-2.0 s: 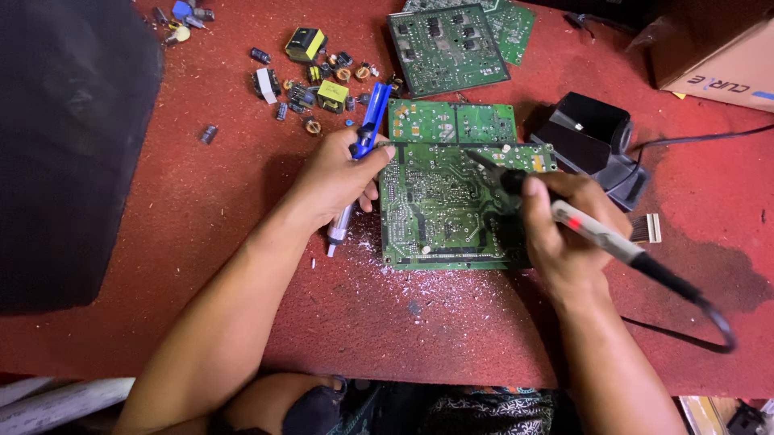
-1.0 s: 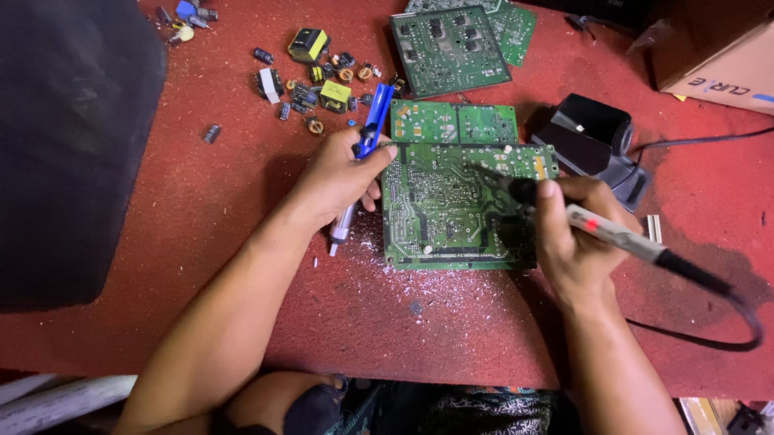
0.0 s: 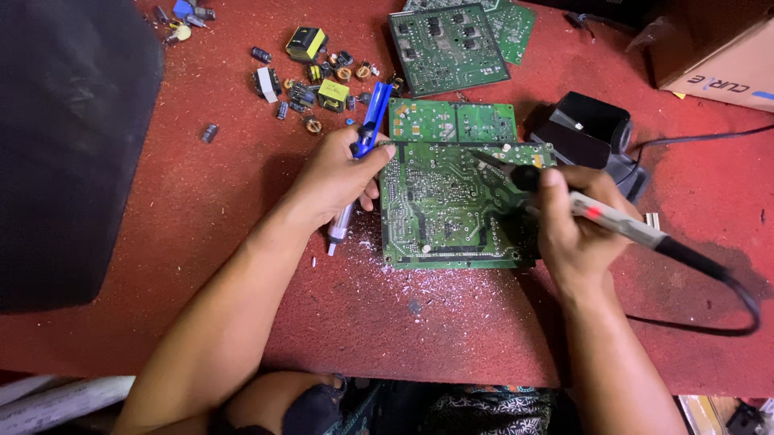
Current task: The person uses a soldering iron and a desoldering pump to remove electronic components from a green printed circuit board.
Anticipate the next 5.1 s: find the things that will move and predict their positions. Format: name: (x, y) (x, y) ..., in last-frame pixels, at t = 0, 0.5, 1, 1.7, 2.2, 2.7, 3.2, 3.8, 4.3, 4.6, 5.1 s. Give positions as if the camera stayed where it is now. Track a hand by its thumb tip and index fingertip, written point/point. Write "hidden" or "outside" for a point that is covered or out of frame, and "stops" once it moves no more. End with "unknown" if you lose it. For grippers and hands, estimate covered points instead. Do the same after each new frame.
white and black soldering iron: (585, 208) (577, 207) (587, 211) (580, 201) (593, 206) (604, 207) (602, 201) (585, 203) (603, 205) (589, 204) (602, 206)
right hand: (554, 172)/(554, 183) (540, 170)/(539, 179) (556, 175)/(555, 190) (546, 164)/(546, 178) (563, 169)/(559, 188) (575, 168)/(562, 189) (569, 162)/(565, 179) (556, 168)/(550, 179) (573, 166)/(562, 180) (559, 169)/(553, 181) (571, 168)/(561, 184)

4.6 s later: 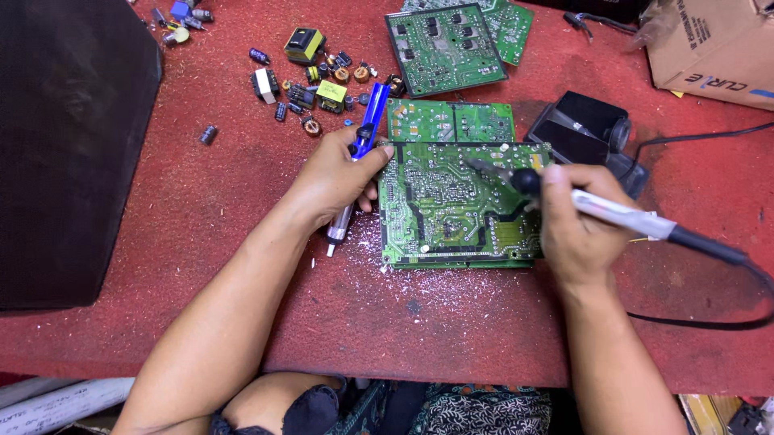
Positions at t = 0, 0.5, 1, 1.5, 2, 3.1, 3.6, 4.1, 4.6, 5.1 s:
white and black soldering iron: (587, 203) (599, 205) (569, 206) (575, 203) (573, 202) (594, 205) (596, 209) (600, 208) (610, 183) (617, 169)
right hand: (556, 168)/(551, 180) (569, 167)/(559, 183) (536, 171)/(531, 178) (543, 167)/(539, 176) (540, 167)/(538, 174) (564, 167)/(554, 177) (567, 170)/(555, 182) (571, 168)/(556, 182) (576, 150)/(576, 172) (581, 139)/(584, 157)

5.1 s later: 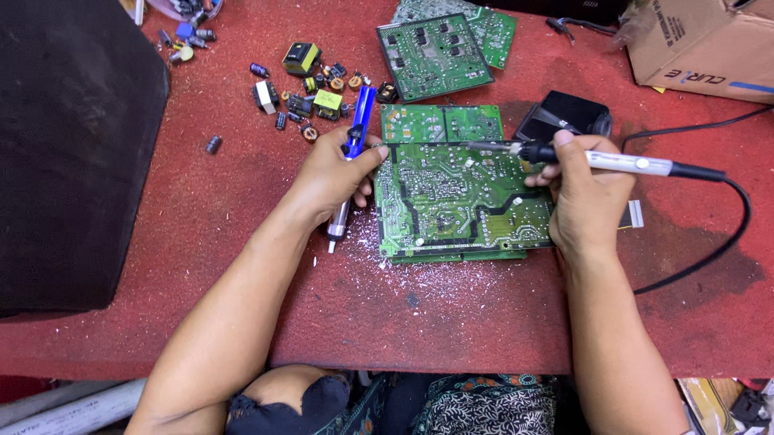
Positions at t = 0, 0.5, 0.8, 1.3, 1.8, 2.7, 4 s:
white and black soldering iron: (597, 160) (584, 158) (584, 159) (582, 160) (582, 115) (580, 98) (579, 96)
right hand: (562, 133)/(566, 150) (547, 132)/(549, 143) (546, 133)/(548, 144) (540, 136)/(542, 145) (536, 99)/(550, 123) (538, 84)/(547, 114) (529, 87)/(541, 98)

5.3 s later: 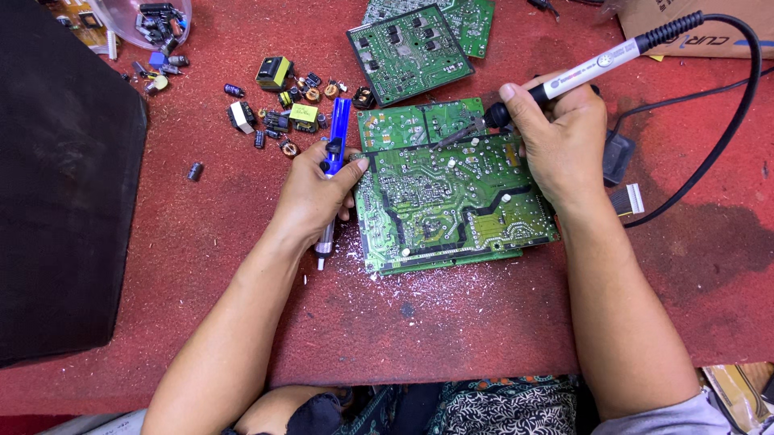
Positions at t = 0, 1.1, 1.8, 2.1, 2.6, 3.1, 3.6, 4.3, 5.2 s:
white and black soldering iron: (560, 85) (560, 86) (562, 88) (563, 90) (564, 89) (563, 90) (564, 89) (566, 132) (524, 177)
blue and silver desoldering pump: (331, 176) (332, 176) (333, 176) (332, 177) (333, 176) (332, 176) (333, 176) (310, 168) (333, 21)
left hand: (366, 161)/(359, 158) (367, 161)/(358, 157) (366, 161)/(357, 156) (366, 160)/(357, 156) (366, 161)/(357, 156) (365, 161)/(358, 157) (366, 162)/(357, 156) (330, 135)/(329, 147) outside
right hand: (505, 85)/(516, 100) (508, 84)/(524, 101) (510, 82)/(536, 124) (515, 83)/(533, 122) (514, 84)/(536, 121) (513, 84)/(539, 122) (513, 83)/(539, 121) (501, 125)/(512, 129) (481, 154)/(492, 147)

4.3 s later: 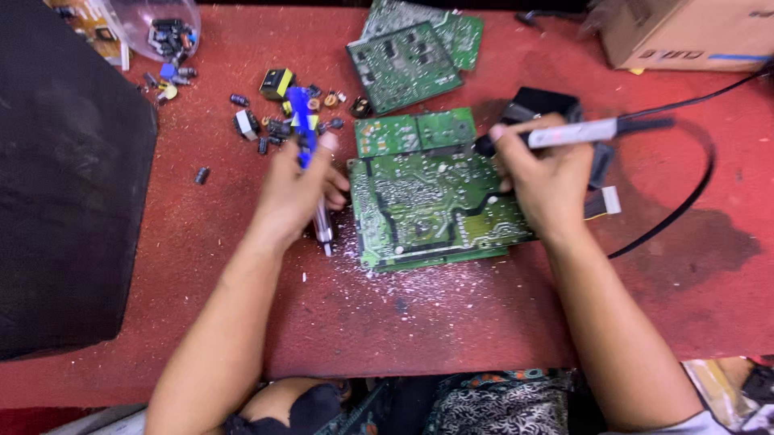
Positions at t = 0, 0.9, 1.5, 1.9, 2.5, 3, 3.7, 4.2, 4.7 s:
white and black soldering iron: (556, 137) (516, 179) (526, 189) (530, 191) (533, 193) stops
blue and silver desoldering pump: (312, 169) (335, 30) (332, 54) (332, 53) (335, 56) (334, 55) (342, 58) stops
left hand: (331, 138)/(330, 149) (316, 6)/outside (312, 39)/(342, 30) (310, 40)/(341, 29) (314, 40)/(345, 31) (313, 41)/(346, 30) (321, 44)/(353, 37) stops
right hand: (495, 129)/(505, 134) (476, 157)/(486, 150) (478, 171)/(486, 158) (481, 173)/(487, 160) (485, 172)/(493, 160) (483, 172)/(491, 161) (488, 167)/(496, 158) stops

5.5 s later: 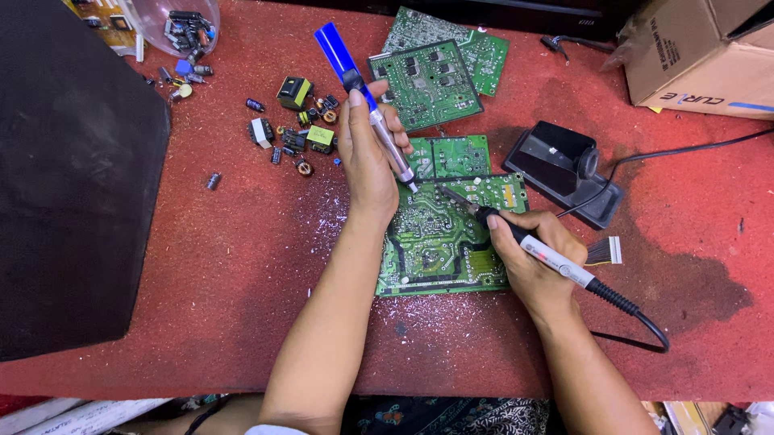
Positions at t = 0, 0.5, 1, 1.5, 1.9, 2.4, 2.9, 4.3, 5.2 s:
white and black soldering iron: (536, 249) (535, 244) (543, 226) (544, 195) (540, 211) (543, 215) (549, 212) (641, 197) (572, 203)
blue and silver desoldering pump: (370, 108) (372, 108) (373, 109) (369, 106) (368, 107) (382, 90) (399, 88) (471, 116) (304, 93)
left hand: (354, 96)/(383, 87) (356, 96)/(385, 88) (358, 98)/(386, 89) (353, 94)/(382, 87) (353, 94)/(381, 87) (369, 77)/(395, 70) (392, 79)/(419, 75) (477, 132)/(485, 121) (225, 66)/(325, 111)
right hand: (495, 215)/(506, 213) (495, 212)/(506, 212) (497, 196)/(505, 203) (495, 175)/(517, 181) (495, 182)/(514, 192) (494, 184)/(514, 203) (497, 187)/(516, 200) (585, 165)/(607, 177) (512, 189)/(532, 191)

